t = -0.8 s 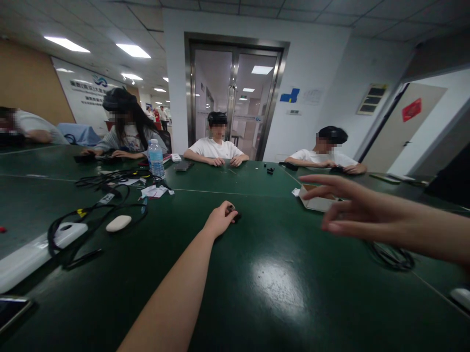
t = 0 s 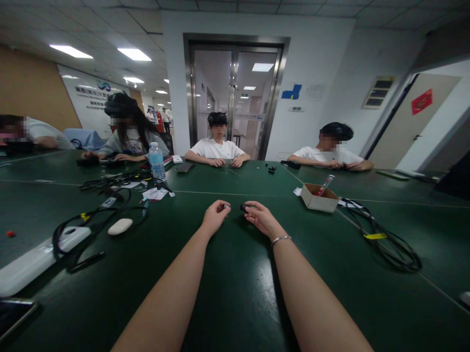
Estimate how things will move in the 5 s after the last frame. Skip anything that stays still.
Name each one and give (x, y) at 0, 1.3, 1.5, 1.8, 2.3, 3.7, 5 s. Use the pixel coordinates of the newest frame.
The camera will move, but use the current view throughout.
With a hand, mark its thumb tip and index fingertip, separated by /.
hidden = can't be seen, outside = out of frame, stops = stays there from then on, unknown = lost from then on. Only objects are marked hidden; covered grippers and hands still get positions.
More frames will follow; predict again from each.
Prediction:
small black part with metal fitting: (244, 208) (233, 212) stops
left hand: (230, 209)/(230, 206) (230, 211)/(230, 214) (229, 208)/(227, 216) (228, 206)/(227, 214) (226, 202)/(225, 215) (228, 207)/(228, 209) (226, 206)/(230, 209)
right hand: (244, 208)/(245, 204) (235, 213)/(235, 207) (234, 212)/(234, 206) (234, 211)/(235, 205) (232, 212)/(233, 204) (234, 207)/(235, 208) (234, 207)/(235, 209)

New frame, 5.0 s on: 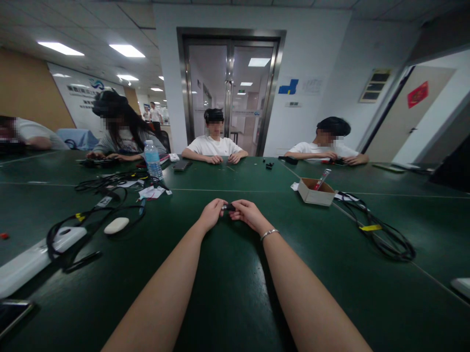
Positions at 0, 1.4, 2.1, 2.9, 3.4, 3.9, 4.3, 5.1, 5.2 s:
right hand: (231, 203)/(232, 205) (231, 203)/(232, 205) (231, 204)/(232, 205) (231, 205)/(232, 204) (232, 207)/(234, 193) (232, 206)/(231, 203) stops

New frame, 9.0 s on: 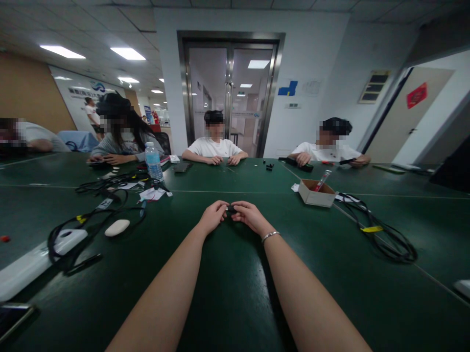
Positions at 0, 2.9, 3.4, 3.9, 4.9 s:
right hand: (234, 207)/(233, 204) (233, 216)/(231, 208) (234, 218)/(231, 208) unknown

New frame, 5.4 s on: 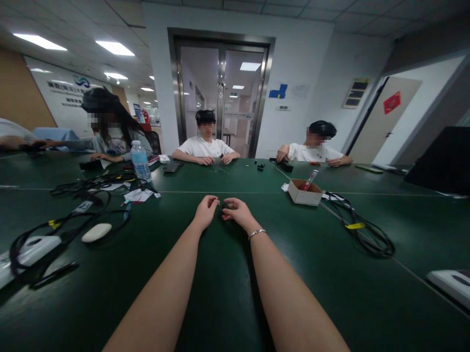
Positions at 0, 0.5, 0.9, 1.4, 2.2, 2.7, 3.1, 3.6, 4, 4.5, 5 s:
left hand: (217, 200)/(218, 199) (220, 206)/(220, 203) (221, 208)/(221, 204) (220, 208)/(221, 204) (222, 205)/(220, 207) (221, 204)/(219, 211) (221, 204)/(219, 210) (219, 208)/(219, 204) stops
right hand: (222, 211)/(224, 203) (223, 212)/(223, 203) (226, 207)/(225, 203) (226, 208)/(225, 203) (227, 210)/(226, 202) (226, 211)/(226, 203) (226, 206)/(226, 204) stops

